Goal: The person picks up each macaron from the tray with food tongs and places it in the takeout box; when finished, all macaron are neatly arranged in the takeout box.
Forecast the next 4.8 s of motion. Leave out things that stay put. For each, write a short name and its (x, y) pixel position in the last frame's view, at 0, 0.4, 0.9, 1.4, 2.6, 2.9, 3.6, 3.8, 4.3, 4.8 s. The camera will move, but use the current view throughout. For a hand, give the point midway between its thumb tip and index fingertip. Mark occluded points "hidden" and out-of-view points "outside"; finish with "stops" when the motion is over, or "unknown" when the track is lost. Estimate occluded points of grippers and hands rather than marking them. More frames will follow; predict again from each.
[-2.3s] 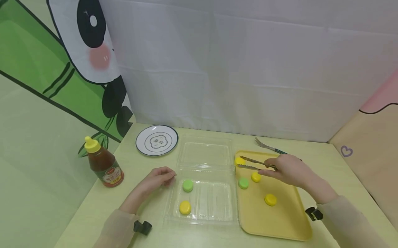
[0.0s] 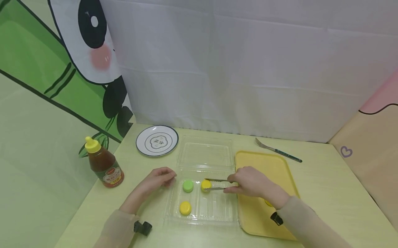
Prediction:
metal food tongs: (222, 184) (221, 185) (220, 185) (220, 185) (222, 183) (227, 178) (247, 173) (252, 175) (264, 181) (275, 189)
right hand: (226, 189) (224, 190) (223, 191) (223, 191) (226, 189) (229, 184) (246, 178) (250, 180) (263, 187) (273, 195)

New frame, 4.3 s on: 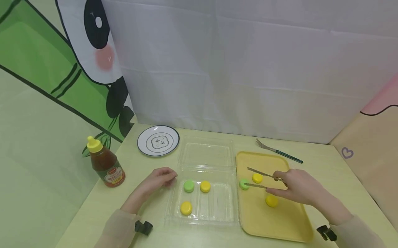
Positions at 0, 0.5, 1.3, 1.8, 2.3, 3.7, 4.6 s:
metal food tongs: (266, 180) (276, 188) (287, 201) (290, 204) (291, 206) (288, 202) (276, 190)
yellow macaron: (272, 200) (272, 200) (272, 200) (272, 200) (272, 200) (268, 198) (257, 186)
right hand: (265, 186) (274, 195) (285, 206) (289, 210) (291, 213) (288, 208) (276, 197)

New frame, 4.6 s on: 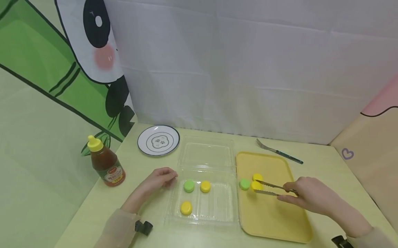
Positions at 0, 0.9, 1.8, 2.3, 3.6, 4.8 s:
metal food tongs: (275, 190) (257, 184) (238, 189) (230, 193) (221, 203) (221, 204)
yellow macaron: (257, 186) (237, 182) (220, 189) (212, 195) (205, 207) (205, 208)
right hand: (276, 197) (260, 191) (244, 194) (235, 198) (226, 207) (225, 207)

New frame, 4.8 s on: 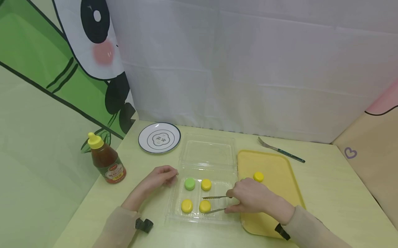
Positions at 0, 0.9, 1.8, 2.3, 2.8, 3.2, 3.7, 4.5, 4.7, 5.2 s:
metal food tongs: (221, 203) (225, 200) (240, 185) (254, 178) (263, 174) (269, 174) (274, 176) (275, 179) stops
right hand: (225, 207) (227, 203) (242, 191) (252, 183) (261, 178) (267, 178) (270, 180) (272, 184) stops

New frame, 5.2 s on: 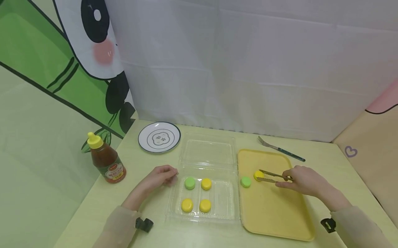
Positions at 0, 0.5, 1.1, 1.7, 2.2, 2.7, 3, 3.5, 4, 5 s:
metal food tongs: (277, 178) (277, 179) (278, 179) (277, 177) (275, 175) (269, 174) (264, 175) (255, 177) (246, 180) (240, 184)
yellow macaron: (259, 176) (259, 176) (260, 177) (259, 174) (256, 173) (251, 172) (246, 172) (236, 176) (229, 180) (223, 185)
right hand: (273, 183) (274, 184) (276, 184) (275, 182) (274, 181) (272, 182) (269, 182) (259, 183) (251, 187) (243, 189)

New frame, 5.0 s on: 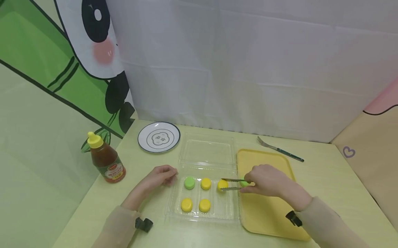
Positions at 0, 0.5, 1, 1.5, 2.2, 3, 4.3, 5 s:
metal food tongs: (239, 184) (237, 184) (236, 184) (236, 184) (236, 184) (235, 184) (256, 174) (264, 178)
right hand: (242, 189) (240, 188) (239, 188) (239, 188) (239, 189) (239, 189) (257, 182) (261, 182)

